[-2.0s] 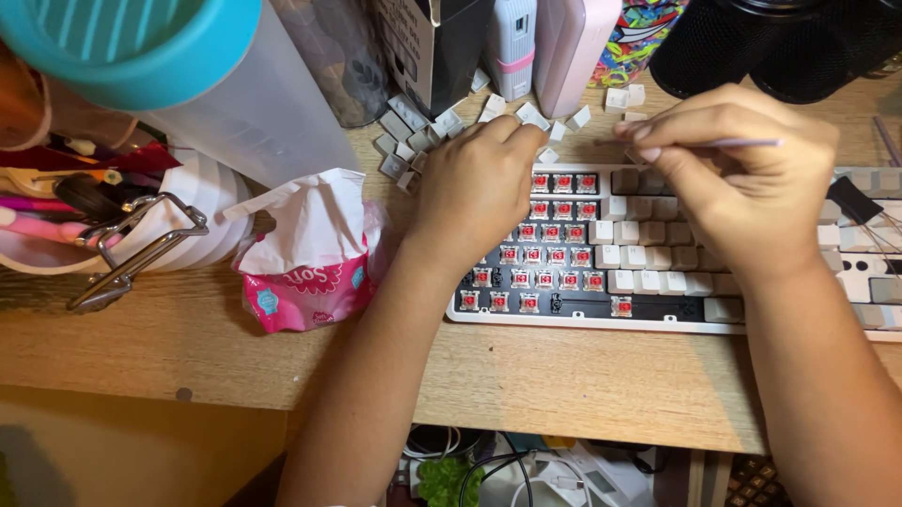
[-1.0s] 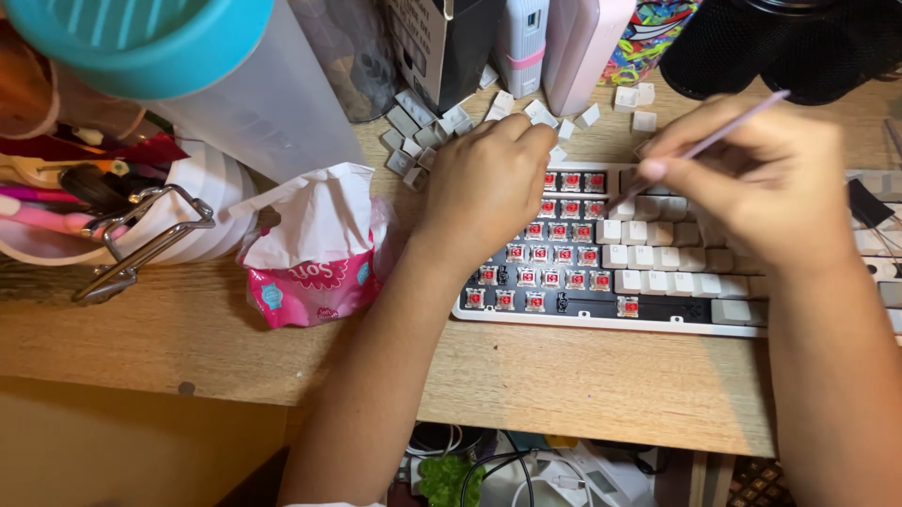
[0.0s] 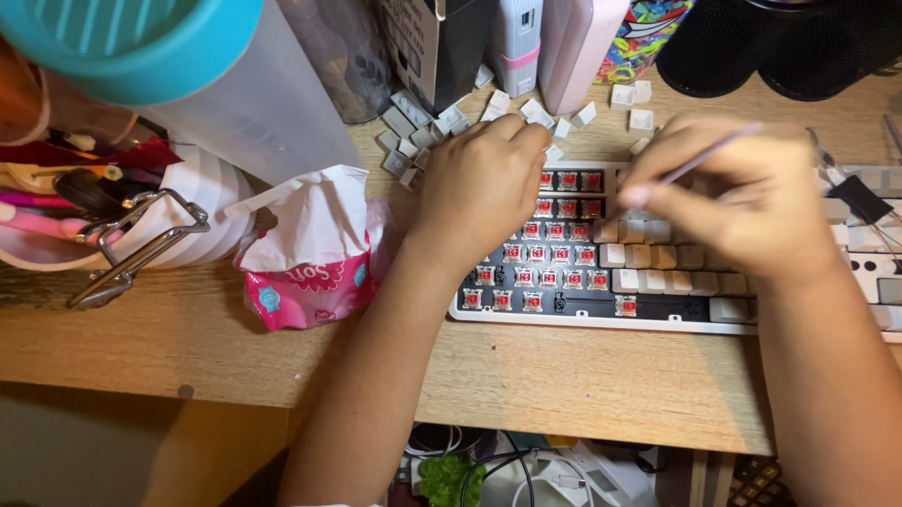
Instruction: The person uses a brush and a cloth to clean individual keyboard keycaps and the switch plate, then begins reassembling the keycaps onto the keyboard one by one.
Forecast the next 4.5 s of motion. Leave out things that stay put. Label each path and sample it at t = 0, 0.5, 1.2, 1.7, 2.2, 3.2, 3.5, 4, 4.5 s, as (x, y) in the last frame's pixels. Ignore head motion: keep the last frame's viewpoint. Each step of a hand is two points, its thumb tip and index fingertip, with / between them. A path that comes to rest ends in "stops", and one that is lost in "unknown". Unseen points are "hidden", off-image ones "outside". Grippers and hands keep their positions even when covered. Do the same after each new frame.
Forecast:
thin lilac brush: (679, 172) (668, 164) (657, 167) (639, 190) (639, 179) (601, 188) (596, 203) (576, 218) (576, 225)
left hand: (538, 153)/(537, 151) (541, 153)/(541, 148) (538, 152)/(539, 149) (539, 155)/(538, 150) (539, 156)/(535, 154) (534, 154)/(530, 153) (532, 150)/(521, 154) (528, 162)/(514, 169) (529, 161)/(512, 169)
right hand: (627, 188)/(632, 182) (622, 174)/(629, 168) (610, 185)/(612, 176) (611, 216)/(604, 208) (600, 198)/(599, 187) (572, 204)/(572, 194) (564, 226)/(562, 219) (554, 238)/(547, 233) (553, 244)/(547, 244)

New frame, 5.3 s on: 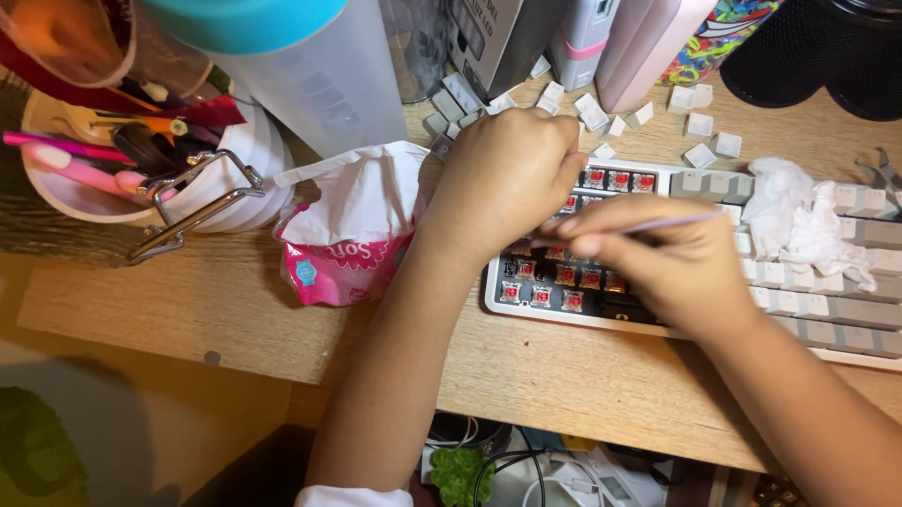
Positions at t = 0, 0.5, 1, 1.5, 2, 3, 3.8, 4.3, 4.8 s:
thin lilac brush: (624, 230) (605, 242) (612, 251) (622, 253) (734, 164) (714, 170) (680, 212) (714, 196) (634, 241)
left hand: (581, 153)/(561, 155) (578, 148)/(561, 154) (577, 151)/(563, 152) (578, 154)/(562, 155) (567, 157)/(574, 154) (499, 154)/(499, 158) (598, 135)/(571, 133) (550, 161)/(557, 159) (541, 153)/(547, 145)
right hand: (582, 242)/(576, 232) (577, 253)/(571, 250) (590, 263)/(575, 260) (599, 260)/(586, 263) (691, 163)/(701, 148) (665, 178)/(676, 163) (627, 222)/(621, 220) (658, 211)/(658, 205) (616, 243)/(600, 238)

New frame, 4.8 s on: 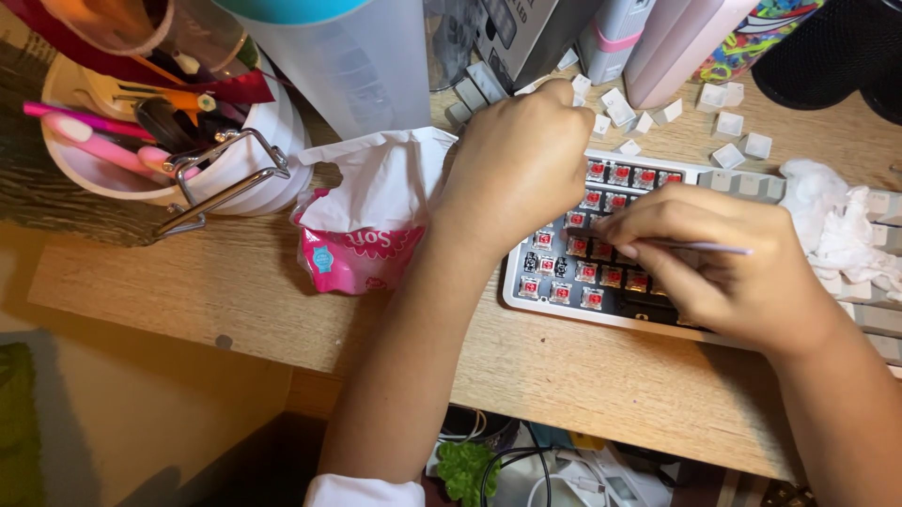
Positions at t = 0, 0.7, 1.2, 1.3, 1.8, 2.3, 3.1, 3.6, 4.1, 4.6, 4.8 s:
thin lilac brush: (660, 242) (730, 229) (701, 218) (714, 204) (699, 210) (690, 184) (653, 192) (686, 178) (657, 186) (730, 170) (719, 168)
left hand: (565, 149)/(572, 141) (569, 148)/(572, 137) (573, 143)/(570, 138) (573, 143)/(573, 134) (551, 139)/(561, 119) (550, 132)/(562, 102) (591, 101)/(555, 72) (566, 112)/(557, 97) (549, 118)/(556, 104) (569, 117)/(560, 101) (576, 129)/(567, 110)
right hand: (640, 244)/(624, 237) (680, 220)/(664, 219) (667, 214)/(648, 203) (682, 193)/(670, 187) (666, 203)/(648, 195) (656, 189)/(638, 174) (635, 192)/(632, 186) (665, 178)/(652, 171) (638, 181)/(623, 173) (681, 166)/(668, 163) (686, 161)/(682, 163)

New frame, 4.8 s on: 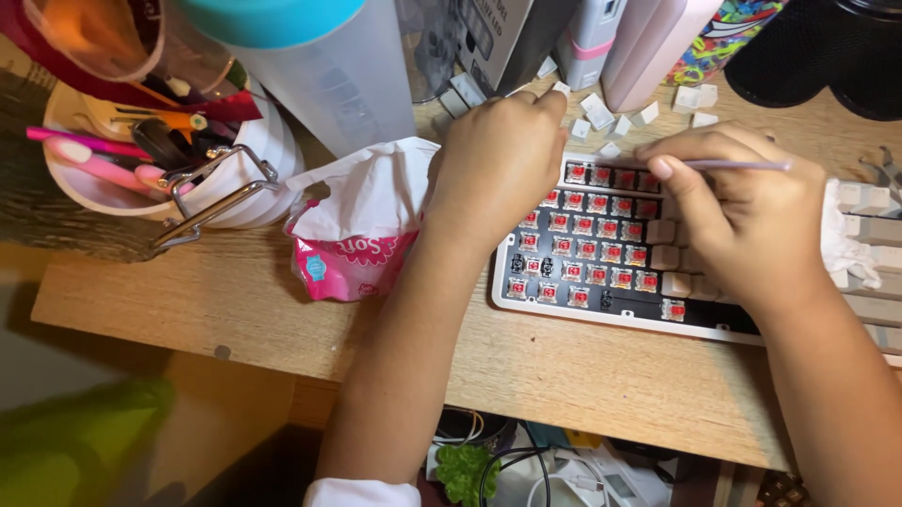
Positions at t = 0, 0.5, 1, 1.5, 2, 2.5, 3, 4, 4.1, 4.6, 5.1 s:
thin lilac brush: (698, 165) (679, 172) (723, 152) (796, 143) (720, 168) (709, 186) (700, 193) (694, 206) (705, 202) (689, 237) (642, 247)
left hand: (560, 132)/(551, 114) (567, 135)/(555, 121) (581, 161)/(586, 142) (584, 171)/(589, 163) (585, 168)/(589, 160) (584, 169)/(589, 159) (588, 181)/(587, 162) stops
right hand: (665, 159)/(662, 162) (638, 166)/(641, 163) (682, 143)/(689, 153) (739, 148)/(732, 152) (681, 190)/(682, 181) (679, 216)/(673, 208) (675, 218)/(664, 215) (659, 227)/(652, 228) (673, 220)/(663, 215) (658, 258)/(644, 263) (619, 271)/(608, 278)

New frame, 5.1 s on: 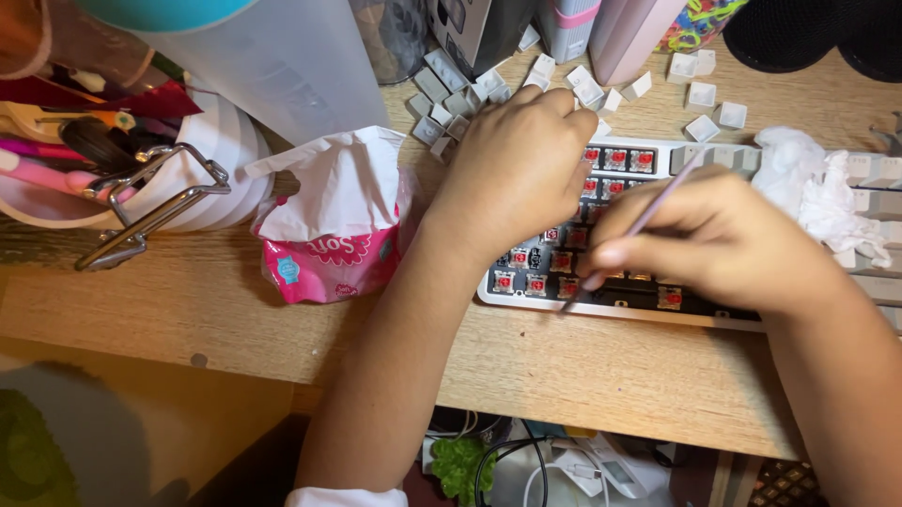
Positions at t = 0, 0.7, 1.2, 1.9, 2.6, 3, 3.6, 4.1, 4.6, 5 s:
thin lilac brush: (633, 231) (617, 250) (690, 180) (794, 191) outside stops
small white wipe: (784, 166) (784, 166) (729, 197) (684, 223) (741, 345) (597, 338) (561, 332) (780, 349) (597, 340) hidden
left hand: (578, 157)/(577, 139) (575, 152)/(577, 137) (587, 175)/(584, 152) (633, 201)/(644, 174) (599, 276)/(604, 248) (472, 234)/(488, 199) (470, 239)/(481, 202) (523, 253)/(511, 200) (464, 232)/(470, 186) (462, 228)/(470, 185)
right hand: (608, 257)/(597, 264) (592, 273)/(585, 277) (676, 218)/(689, 199) (673, 241)/(687, 203) (719, 334)/(714, 325) (582, 334)/(580, 320) (547, 335)/(550, 300) (742, 336)/(736, 329) (562, 314)/(571, 317) (528, 330)/(514, 305)

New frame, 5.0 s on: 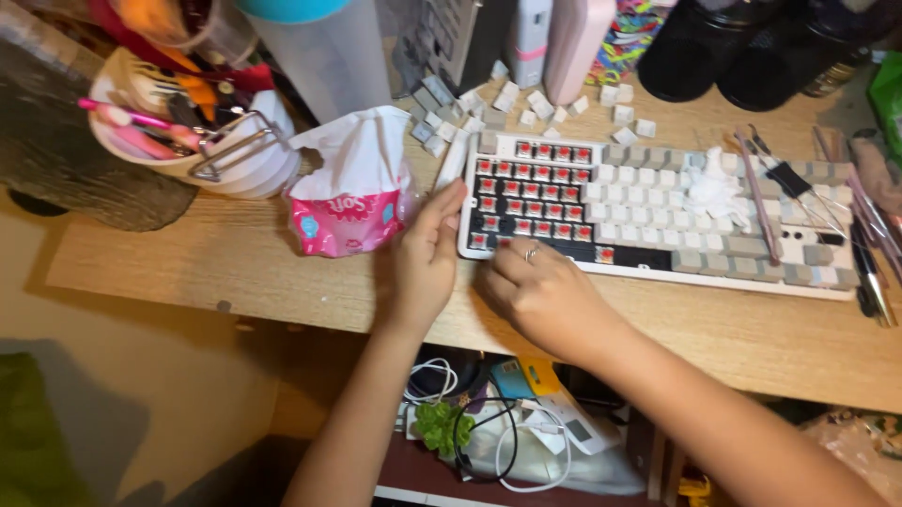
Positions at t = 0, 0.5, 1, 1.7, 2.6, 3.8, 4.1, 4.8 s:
small white wipe: hidden hidden hidden (585, 143) hidden (600, 156) (605, 129) hidden
crumpled white tissue: (717, 189) (717, 189) (717, 189) hidden (643, 141) (679, 82) stops
left hand: (450, 217)/(457, 184) (427, 193)/(429, 169) (453, 185)/(438, 160) (547, 213)/(494, 149) (641, 158)/(634, 135) (484, 169)/(478, 146) (480, 167)/(476, 141) (465, 179)/(469, 130)
right hand: (501, 294)/(490, 272) (468, 245)/(458, 240) (463, 162)/(466, 148) (591, 151)/(571, 146) (690, 149)/(685, 130) (606, 156)/(594, 141) (614, 125)/(599, 116) (519, 134)/(507, 135)

